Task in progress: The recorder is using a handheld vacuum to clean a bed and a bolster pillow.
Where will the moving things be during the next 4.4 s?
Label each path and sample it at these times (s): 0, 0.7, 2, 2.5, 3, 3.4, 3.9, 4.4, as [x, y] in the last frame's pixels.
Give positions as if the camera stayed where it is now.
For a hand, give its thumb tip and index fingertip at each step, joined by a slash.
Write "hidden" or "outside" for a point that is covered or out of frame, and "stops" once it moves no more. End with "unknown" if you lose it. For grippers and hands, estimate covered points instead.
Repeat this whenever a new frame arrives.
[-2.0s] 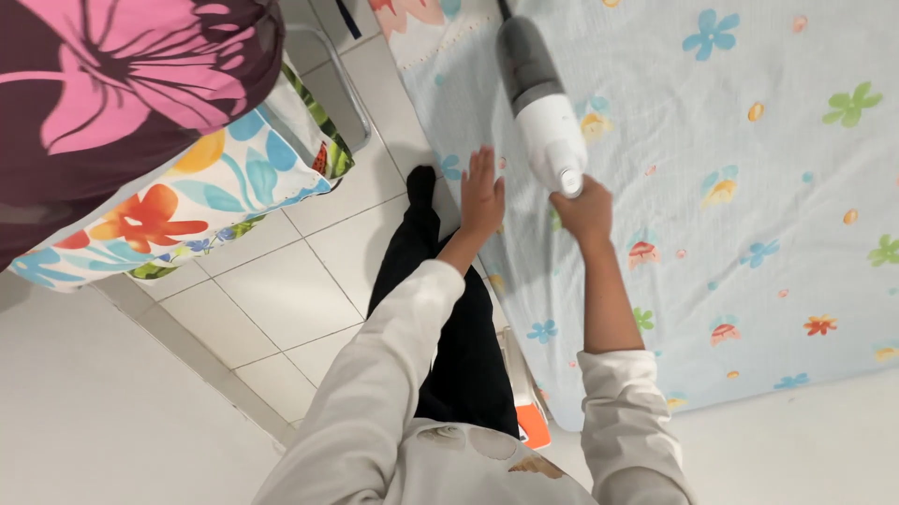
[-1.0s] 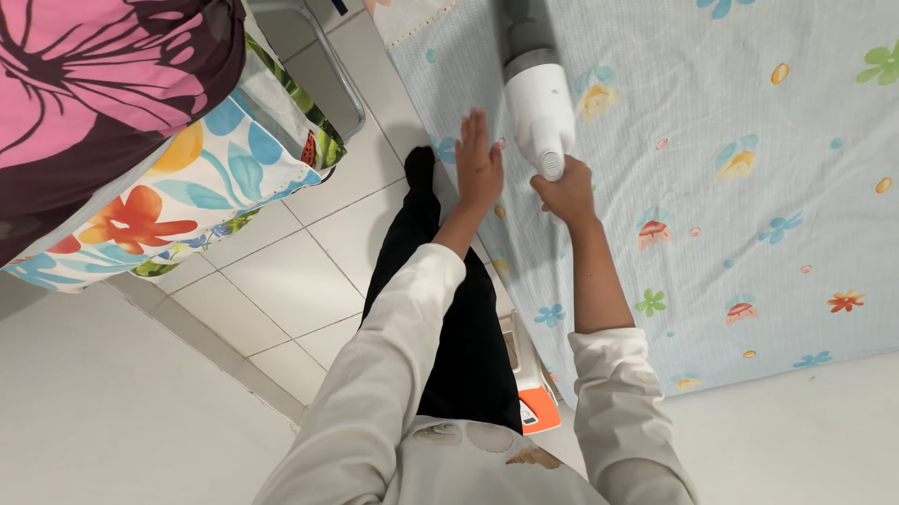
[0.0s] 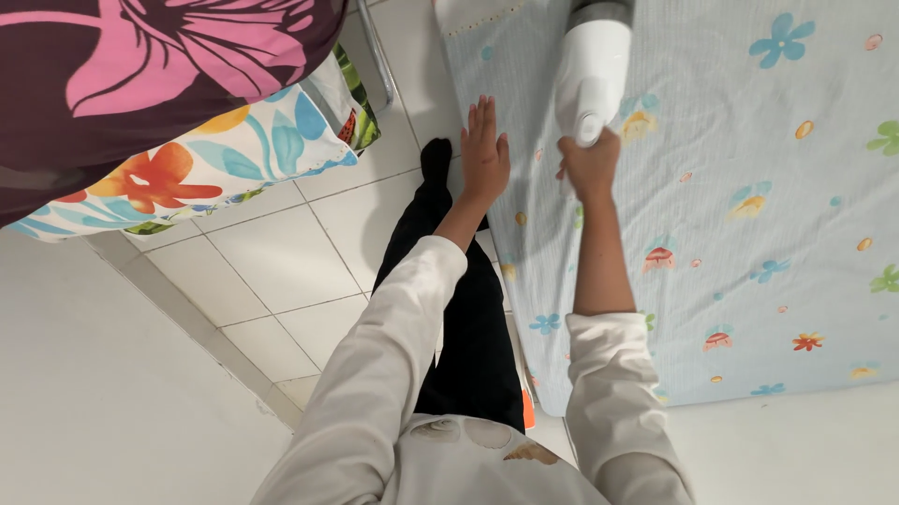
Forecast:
white and grey handheld vacuum: [597, 42] [505, 159] [696, 31] [485, 4] [476, 122] [544, 242] [503, 330] [466, 355]
left hand: [502, 135]/[492, 99] [464, 197]/[450, 169] [479, 151]/[470, 117] [427, 97]/[416, 51] [432, 170]/[431, 137] [478, 248]/[490, 222] [472, 308]/[491, 294] [429, 320]/[451, 308]
right hand: [566, 140]/[569, 136] [507, 248]/[512, 246] [652, 98]/[652, 104] [457, 111]/[467, 105] [458, 213]/[462, 203] [499, 294]/[502, 288] [458, 370]/[456, 366] [415, 377]/[414, 375]

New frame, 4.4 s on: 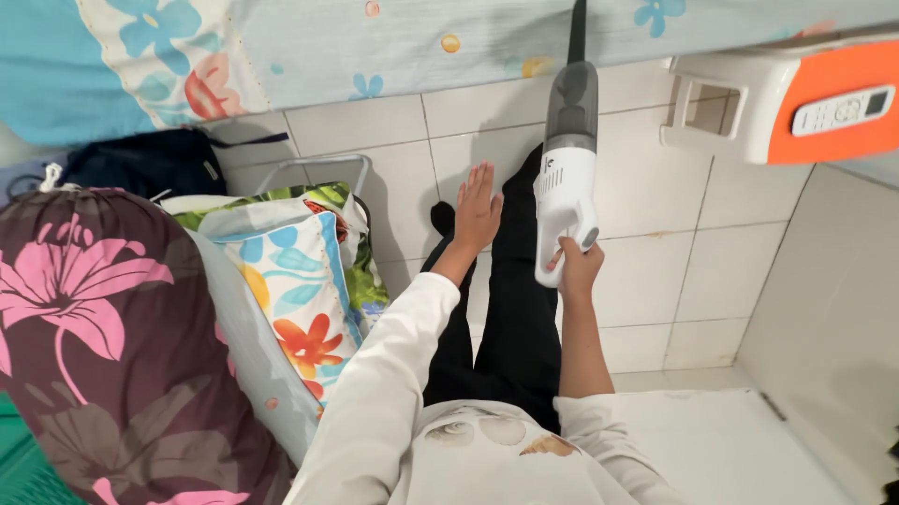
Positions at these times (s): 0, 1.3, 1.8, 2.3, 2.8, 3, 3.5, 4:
white and grey handheld vacuum: [569, 161] [676, 177] [609, 183] [561, 195] [489, 203] [453, 204] [383, 210] [326, 220]
left hand: [498, 195]/[491, 164] [660, 243]/[632, 209] [592, 242]/[570, 210] [536, 243]/[525, 216] [427, 257]/[412, 235] [400, 255]/[383, 233] [340, 263]/[323, 242] [309, 270]/[294, 249]
right hand: [562, 238]/[562, 237] [661, 249]/[635, 232] [597, 245]/[587, 232] [557, 239]/[553, 242] [492, 252]/[492, 253] [462, 255]/[462, 256] [398, 257]/[396, 257] [350, 257]/[346, 258]

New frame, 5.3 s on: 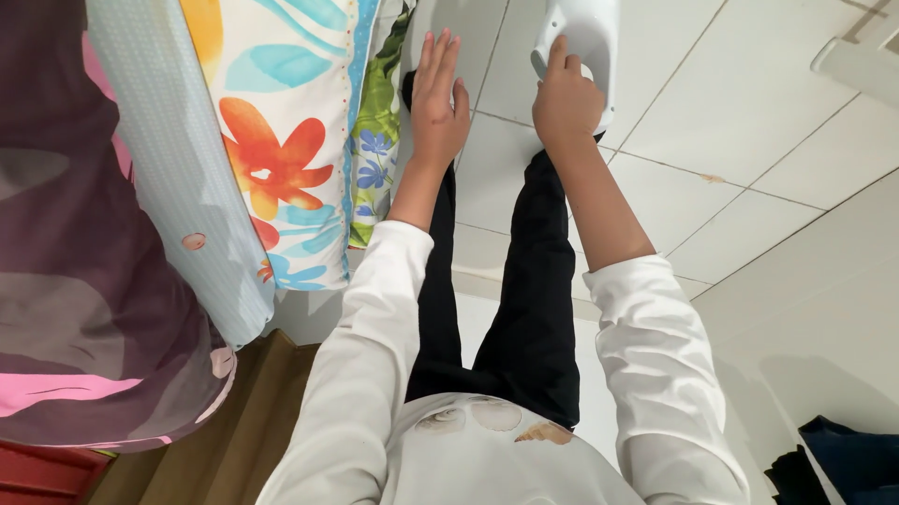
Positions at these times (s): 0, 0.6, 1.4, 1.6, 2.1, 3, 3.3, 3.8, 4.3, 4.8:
white and grey handheld vacuum: [582, 22] [678, 42] [833, 116] [878, 121] [885, 112] [805, 171] [874, 270] outside outside outside
left hand: [455, 81]/[456, 37] [530, 105]/[541, 61] [652, 136]/[682, 94] [674, 134]/[710, 93] [713, 133]/[759, 92] [636, 217]/[666, 181] [710, 306]/[769, 285] [797, 480]/[857, 459] outside outside
right hand: [542, 88]/[566, 37] [634, 130]/[654, 82] [771, 180]/[803, 143] [786, 180]/[842, 152] [864, 164]/[842, 165] [789, 247]/[750, 238] [812, 335]/[792, 312] [853, 477]/[855, 438] outside/[891, 481] outside/[797, 469]

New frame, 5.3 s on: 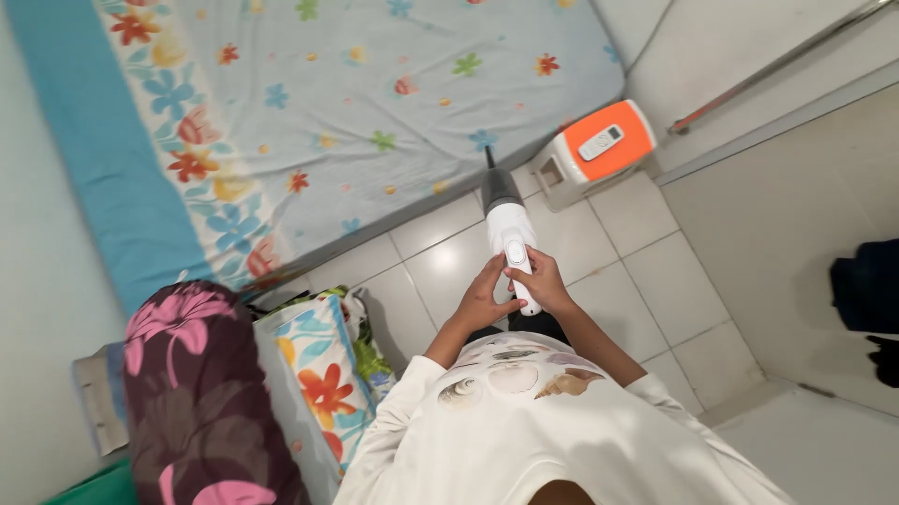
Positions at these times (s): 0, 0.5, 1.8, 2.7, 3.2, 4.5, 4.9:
white and grey handheld vacuum: [508, 220] [511, 183] outside outside outside outside outside
left hand: [525, 304]/[502, 251] [564, 249]/[519, 205] [242, 469]/[230, 471] [190, 461]/[164, 472] [184, 458]/[162, 472] [141, 190]/[130, 186] [137, 246]/[131, 244]
right hand: [505, 271]/[505, 254] [532, 228]/[525, 212] [245, 428]/[225, 464] [170, 437]/[157, 468] [167, 443]/[125, 470] [168, 172]/[165, 167] [151, 227]/[148, 223]

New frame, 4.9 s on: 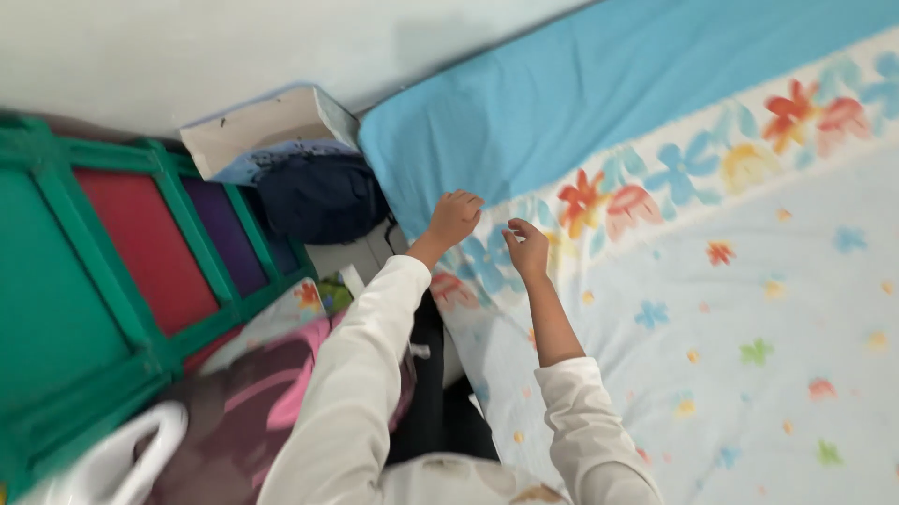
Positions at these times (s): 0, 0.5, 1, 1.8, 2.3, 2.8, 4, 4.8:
light blue floral bed sheet: [730, 267] [730, 267] [563, 179] [542, 173] [547, 180] [552, 186] [614, 363] [540, 391]
left hand: [478, 212]/[481, 203] [410, 158]/[406, 147] [410, 126]/[398, 103] [400, 106]/[397, 103] unknown
right hand: [504, 230]/[510, 220] [451, 160]/[454, 147] [444, 119]/[443, 109] [421, 102]/[418, 95] unknown

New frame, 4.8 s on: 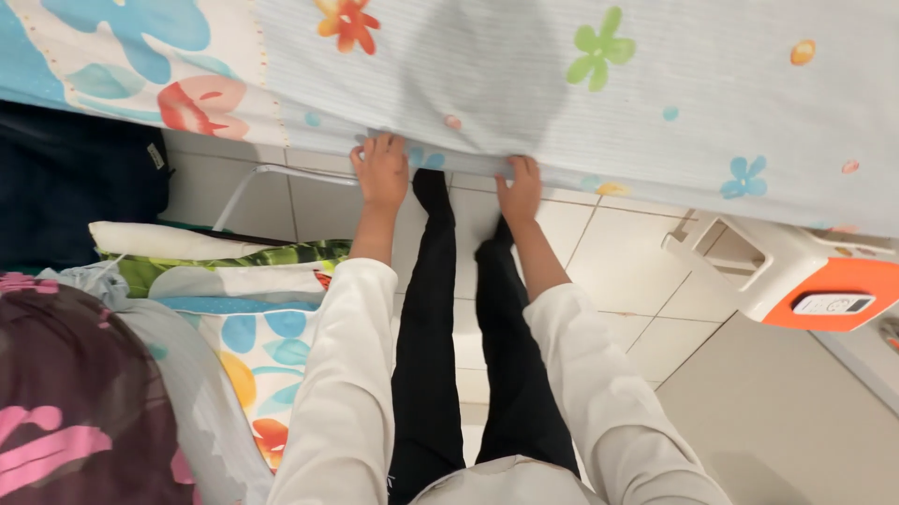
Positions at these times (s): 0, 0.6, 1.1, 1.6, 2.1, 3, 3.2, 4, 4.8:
light blue floral bed sheet: [520, 77] [605, 132] [704, 43] [652, 90] [595, 158] [602, 145] [575, 138] [520, 118] [525, 100]
left hand: [402, 156]/[403, 143] [619, 182]/[656, 164] [664, 172]/[671, 169] [643, 192]/[643, 187] [591, 181]/[588, 195] [430, 162]/[411, 161] [366, 152]/[352, 157] [308, 133]/[311, 132] [269, 126]/[278, 126]
right hand: [498, 175]/[509, 160] [712, 184]/[724, 178] [716, 179]/[713, 181] [693, 198]/[695, 201] [685, 197]/[675, 195] [546, 183]/[543, 181] [477, 162]/[473, 165] [408, 156]/[413, 159] [357, 133]/[361, 132]

